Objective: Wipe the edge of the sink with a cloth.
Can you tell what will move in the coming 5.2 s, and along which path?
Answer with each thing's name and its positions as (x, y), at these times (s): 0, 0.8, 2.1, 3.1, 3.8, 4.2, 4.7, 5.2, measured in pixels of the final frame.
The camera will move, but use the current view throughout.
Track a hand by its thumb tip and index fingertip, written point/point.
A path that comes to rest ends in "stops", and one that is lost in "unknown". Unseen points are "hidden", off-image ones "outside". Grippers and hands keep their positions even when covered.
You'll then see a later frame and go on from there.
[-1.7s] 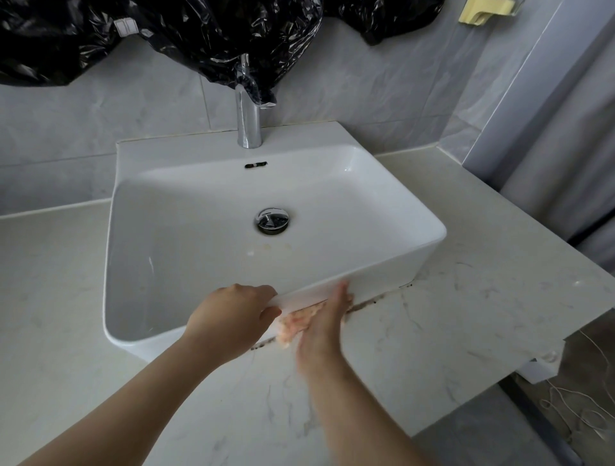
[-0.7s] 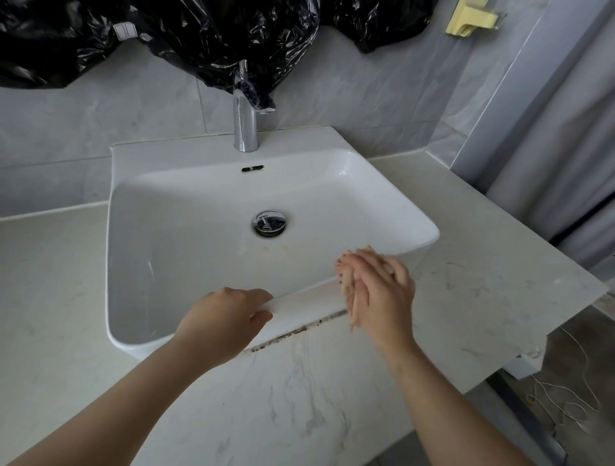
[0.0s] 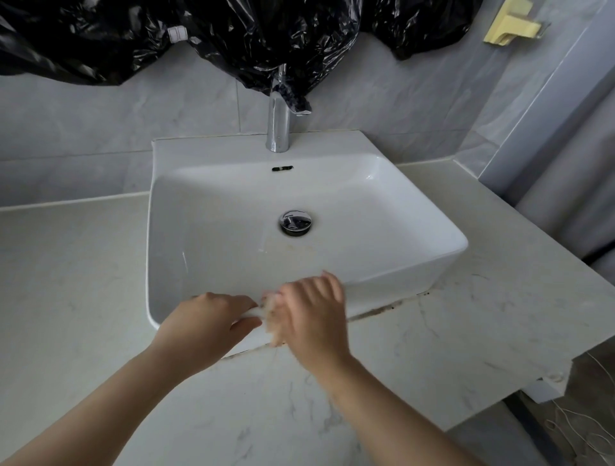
pink dotted cloth: (274, 317) (340, 302) (265, 333) (265, 325) (191, 343) (154, 304) (176, 345) (174, 325)
left hand: (261, 306)/(252, 309) (261, 309)/(256, 300) (222, 309)/(215, 324) (193, 321)/(195, 316) (165, 328)/(187, 316) (118, 315)/(119, 319) (135, 302)/(155, 317) (153, 295)/(187, 292)
right hand: (282, 290)/(285, 299) (354, 273)/(355, 282) (302, 298)/(311, 286) (297, 306)/(284, 315) (208, 330)/(202, 341) (172, 288)/(114, 304) (203, 280)/(216, 299) (204, 279)/(215, 295)

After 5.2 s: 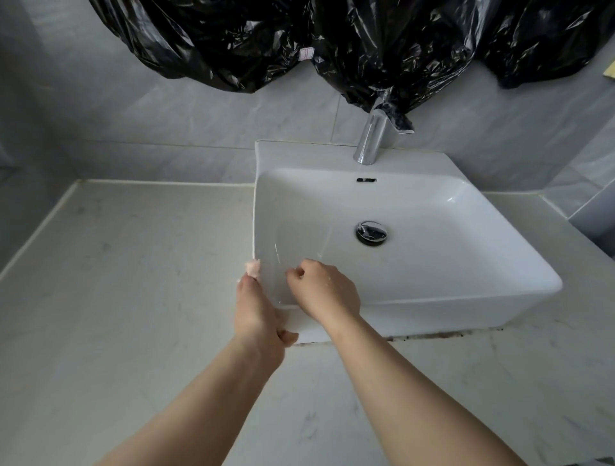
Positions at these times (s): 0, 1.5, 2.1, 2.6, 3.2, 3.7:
pink dotted cloth: (269, 303) (259, 238) (258, 252) (257, 235) (259, 200) (258, 196)
left hand: (257, 274)/(283, 277) (260, 231)/(273, 242) (257, 262)/(271, 251) (257, 249)/(267, 239) (258, 209)/(266, 202) (257, 202)/(261, 197)
right hand: (298, 268)/(304, 285) (295, 265)/(299, 278) (293, 266)/(296, 278) (283, 268)/(286, 266) (287, 264)/(289, 248) (282, 247)/(281, 233)

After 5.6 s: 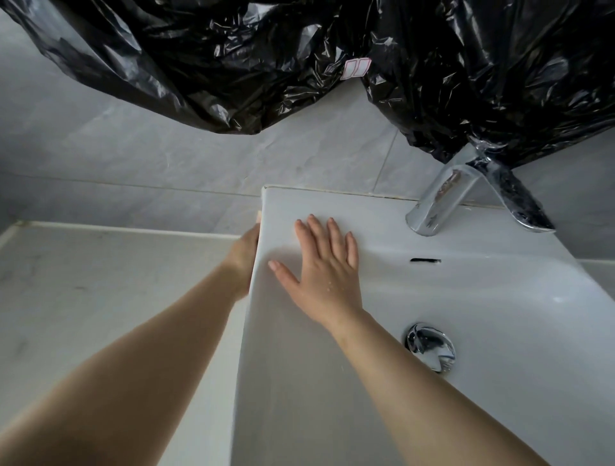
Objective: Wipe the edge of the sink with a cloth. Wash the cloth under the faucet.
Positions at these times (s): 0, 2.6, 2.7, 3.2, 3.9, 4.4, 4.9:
pink dotted cloth: (258, 218) (248, 265) (263, 256) (280, 249) (249, 315) (416, 393) (499, 333)
left hand: (262, 226)/(276, 236) (259, 266)/(286, 272) (272, 260)/(284, 254) (271, 279)/(289, 254) (303, 363)/(298, 339) (437, 345)/(428, 356) (485, 184)/(491, 206)
right hand: (274, 258)/(299, 214) (304, 327)/(302, 291) (309, 329)/(306, 294) (311, 351)/(310, 311) (334, 401)/(333, 381) (439, 381)/(432, 348) (504, 309)/(510, 311)

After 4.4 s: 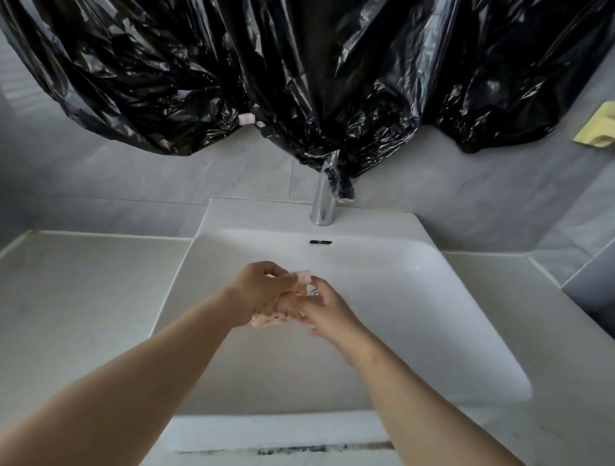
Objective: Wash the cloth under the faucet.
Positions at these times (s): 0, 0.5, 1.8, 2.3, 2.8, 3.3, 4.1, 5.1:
pink dotted cloth: (281, 306) (339, 271) (333, 265) (334, 264) (346, 277) (332, 273) (333, 270) (332, 266)
left hand: (296, 277)/(289, 283) (305, 176)/(312, 188) (306, 209)/(312, 204) (342, 260)/(339, 237) (343, 249)/(334, 250) (330, 237)/(332, 235) (327, 258)/(334, 256) (330, 257)/(336, 251)
right hand: (291, 295)/(293, 279) (341, 256)/(344, 257) (341, 241)/(338, 250) (344, 233)/(347, 241) (345, 227)/(342, 232) (332, 261)/(333, 258) (345, 254)/(343, 247) (343, 240)/(336, 250)

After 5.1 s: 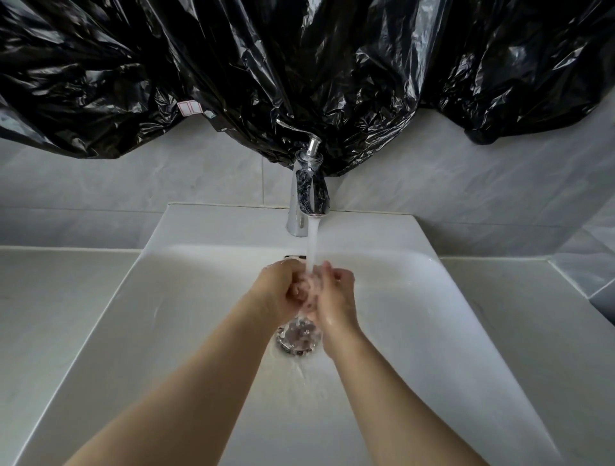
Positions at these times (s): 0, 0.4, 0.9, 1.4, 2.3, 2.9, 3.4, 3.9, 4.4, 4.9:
pink dotted cloth: (307, 291) (307, 292) (295, 296) (307, 290) (303, 295) (310, 302) (301, 290) (300, 303) (318, 284) (307, 297)
chrome faucet lever: (302, 133) (302, 133) (302, 133) (302, 133) (302, 133) (302, 133) (302, 133) (299, 141) (296, 152) (296, 152)
left hand: (306, 279)/(313, 272) (311, 269)/(319, 278) (283, 281)/(283, 271) (315, 258)/(325, 268) (290, 266)/(294, 256) (312, 271)/(311, 287) (276, 252)/(282, 252) (286, 187)/(282, 132) (316, 318)/(309, 251) (311, 342)/(311, 326)
right hand: (322, 258)/(313, 271) (310, 255)/(307, 272) (302, 275)/(310, 255) (316, 251)/(308, 269) (315, 264)/(302, 274) (319, 261)/(308, 275) (297, 268)/(288, 281) (294, 272)/(298, 290) (323, 261)/(320, 276) (309, 303)/(306, 293)

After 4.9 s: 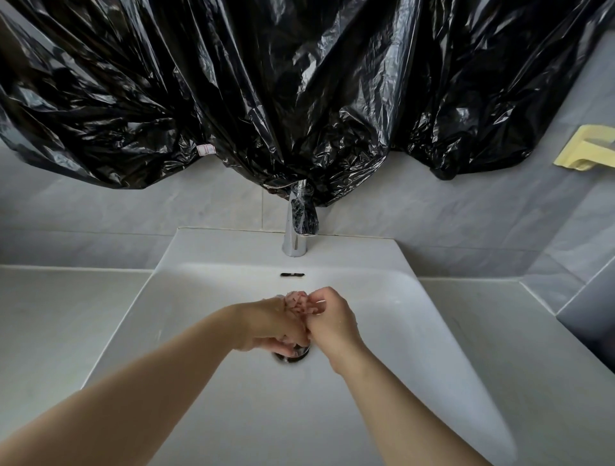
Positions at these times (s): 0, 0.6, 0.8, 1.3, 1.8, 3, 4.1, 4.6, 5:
pink dotted cloth: (300, 306) (299, 330) (300, 331) (301, 334) hidden (299, 310) (290, 322) stops
left hand: (303, 344)/(304, 331) (288, 336)/(288, 341) (283, 331)/(291, 328) (290, 329)/(293, 315) (289, 343)/(287, 341) (289, 282)/(293, 291) (282, 279)/(288, 276) (251, 282)/(239, 264) (249, 300)/(246, 297)
right hand: (302, 312)/(299, 302) (302, 337)/(304, 317) (318, 334)/(313, 338) (307, 337)/(313, 341) (303, 360)/(305, 336) (311, 296)/(313, 295) (318, 335)/(329, 321) (320, 303)/(336, 268) (327, 314)/(333, 317)

